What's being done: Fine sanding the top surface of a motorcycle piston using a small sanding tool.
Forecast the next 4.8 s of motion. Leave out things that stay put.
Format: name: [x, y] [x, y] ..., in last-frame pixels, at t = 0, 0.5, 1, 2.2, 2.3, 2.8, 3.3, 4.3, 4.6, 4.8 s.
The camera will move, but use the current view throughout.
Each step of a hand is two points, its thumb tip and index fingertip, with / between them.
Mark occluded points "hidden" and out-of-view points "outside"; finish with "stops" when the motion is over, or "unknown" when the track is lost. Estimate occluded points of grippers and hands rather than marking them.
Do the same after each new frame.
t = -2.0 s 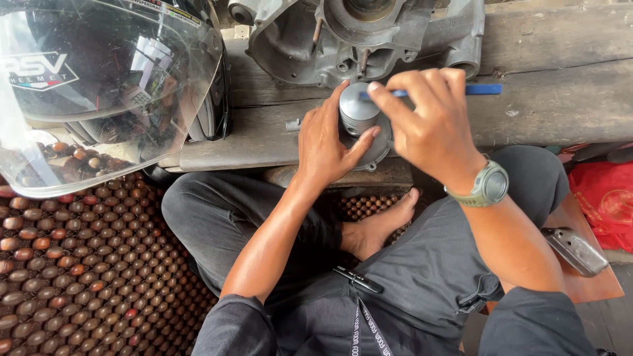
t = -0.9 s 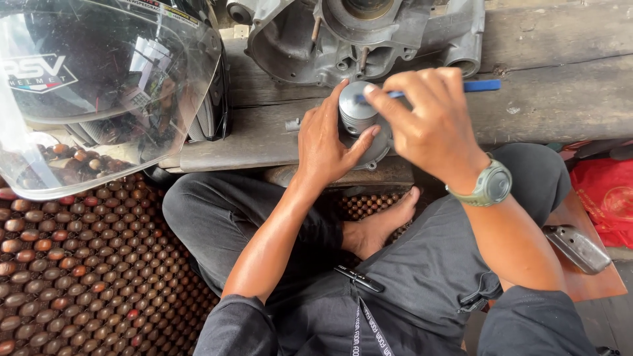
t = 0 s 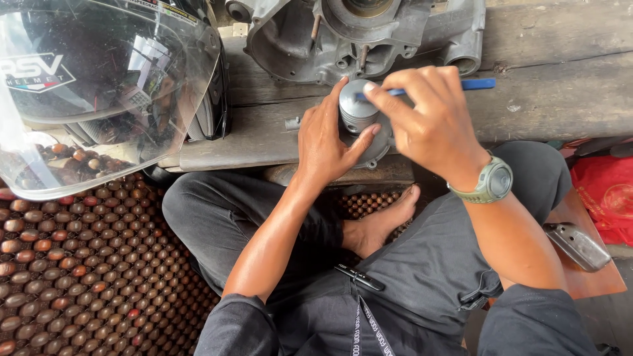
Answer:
blue-handled sanding tool: [425, 90] [440, 81] [434, 84] [410, 101] [425, 89] [435, 83] [436, 81] [432, 86] stops
right hand: [391, 91]/[369, 90] [414, 83]/[383, 78] [408, 82]/[379, 80] [375, 106]/[354, 107] [394, 89]/[366, 89] [406, 82]/[377, 81] [408, 80]/[379, 76] [397, 86]/[375, 82] [397, 88]/[370, 87] [397, 89]/[370, 85]

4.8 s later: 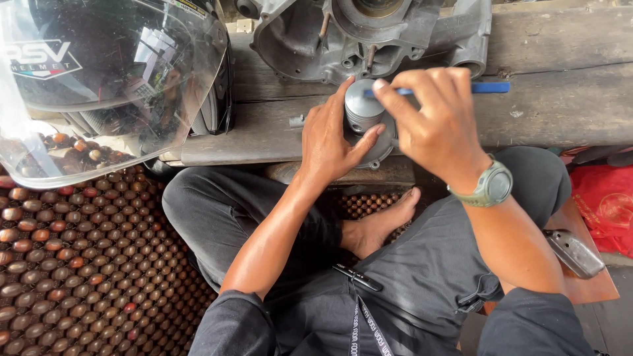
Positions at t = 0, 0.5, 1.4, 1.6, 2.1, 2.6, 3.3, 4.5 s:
blue-handled sanding tool: [436, 90] [429, 95] [436, 91] [424, 97] [433, 92] [435, 90] [428, 95] [444, 82]
right hand: [405, 89]/[378, 84] [393, 94]/[372, 90] [405, 90]/[379, 84] [383, 99]/[367, 100] [398, 88]/[373, 87] [404, 88]/[377, 87] [383, 97]/[370, 94] [415, 82]/[388, 77]

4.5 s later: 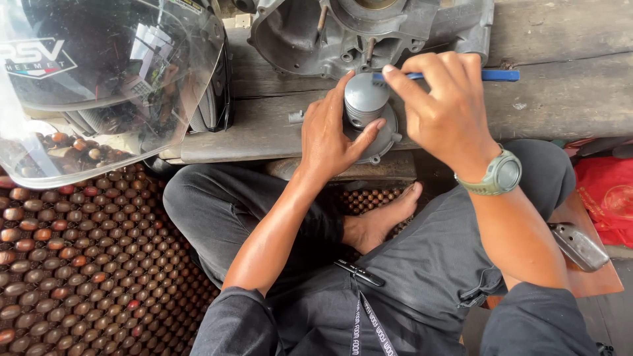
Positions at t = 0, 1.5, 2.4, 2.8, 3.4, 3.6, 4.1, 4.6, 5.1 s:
blue-handled sanding tool: [445, 75] [436, 90] [438, 86] [445, 80] [427, 88] [450, 71] [446, 76] [442, 77] [437, 79]
right hand: [416, 75]/[387, 71] [413, 92]/[384, 85] [416, 92]/[387, 92] [426, 89]/[394, 87] [397, 101]/[375, 106] [433, 82]/[403, 83] [428, 84]/[399, 88] [421, 94]/[395, 97] [415, 97]/[391, 97]

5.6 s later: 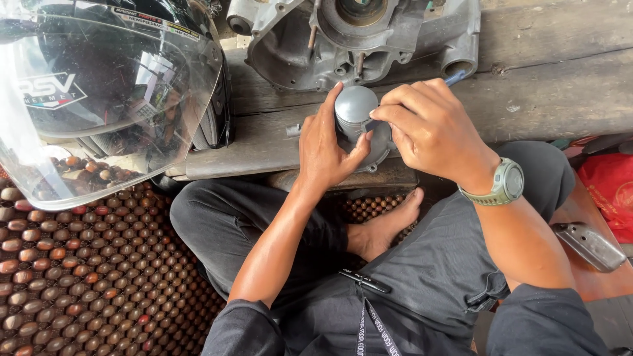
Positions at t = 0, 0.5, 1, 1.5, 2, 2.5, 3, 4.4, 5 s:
blue-handled sanding tool: [413, 99] [418, 104] [421, 109] [419, 120] [418, 115] [418, 117] [416, 125] [414, 121] [407, 127]
right hand: [398, 111]/[377, 114] [400, 108]/[379, 108] [410, 105]/[388, 98] [396, 113]/[382, 117] [401, 105]/[386, 105] [402, 106]/[386, 107] [397, 114]/[386, 118] [395, 113]/[379, 108] [396, 120]/[375, 103]

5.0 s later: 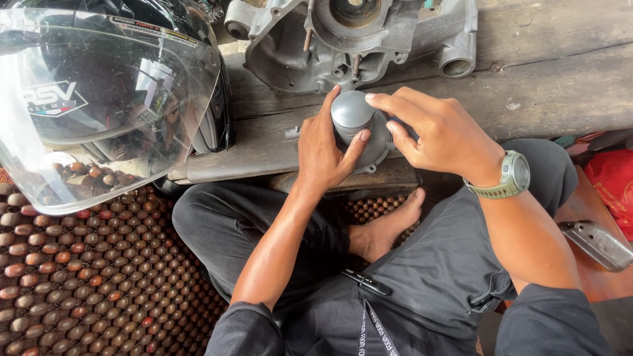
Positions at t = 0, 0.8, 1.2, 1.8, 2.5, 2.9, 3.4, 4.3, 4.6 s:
blue-handled sanding tool: [405, 127] [404, 126] [398, 143] [389, 156] stops
left hand: [370, 134]/[337, 86] [369, 134]/[336, 86] [364, 135]/[335, 85] [355, 134]/[337, 87] [360, 134]/[338, 96] [366, 135]/[333, 100] [364, 133]/[345, 84] [352, 137]/[347, 91] [354, 135]/[346, 82]
right hand: [393, 120]/[371, 103] [392, 120]/[370, 101] [389, 125]/[382, 93] [385, 132]/[384, 102] [384, 133]/[383, 104] [386, 135]/[383, 104] [384, 132]/[382, 98] [386, 128]/[386, 98] [385, 133]/[384, 103]

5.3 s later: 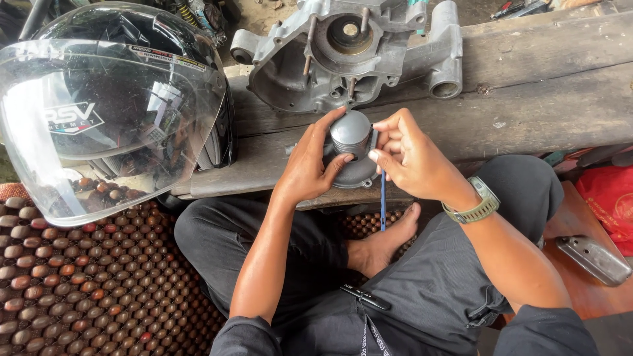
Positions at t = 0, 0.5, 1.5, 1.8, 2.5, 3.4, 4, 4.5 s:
blue-handled sanding tool: [382, 179] [384, 171] [382, 172] [381, 172] [379, 171] [380, 167] [376, 172] [366, 183]
right hand: [378, 154]/[376, 128] [380, 146]/[379, 120] [380, 147]/[380, 122] [379, 149]/[380, 125] [375, 153]/[376, 131] [374, 151]/[375, 134] [374, 153]/[378, 134] [363, 163]/[364, 148]

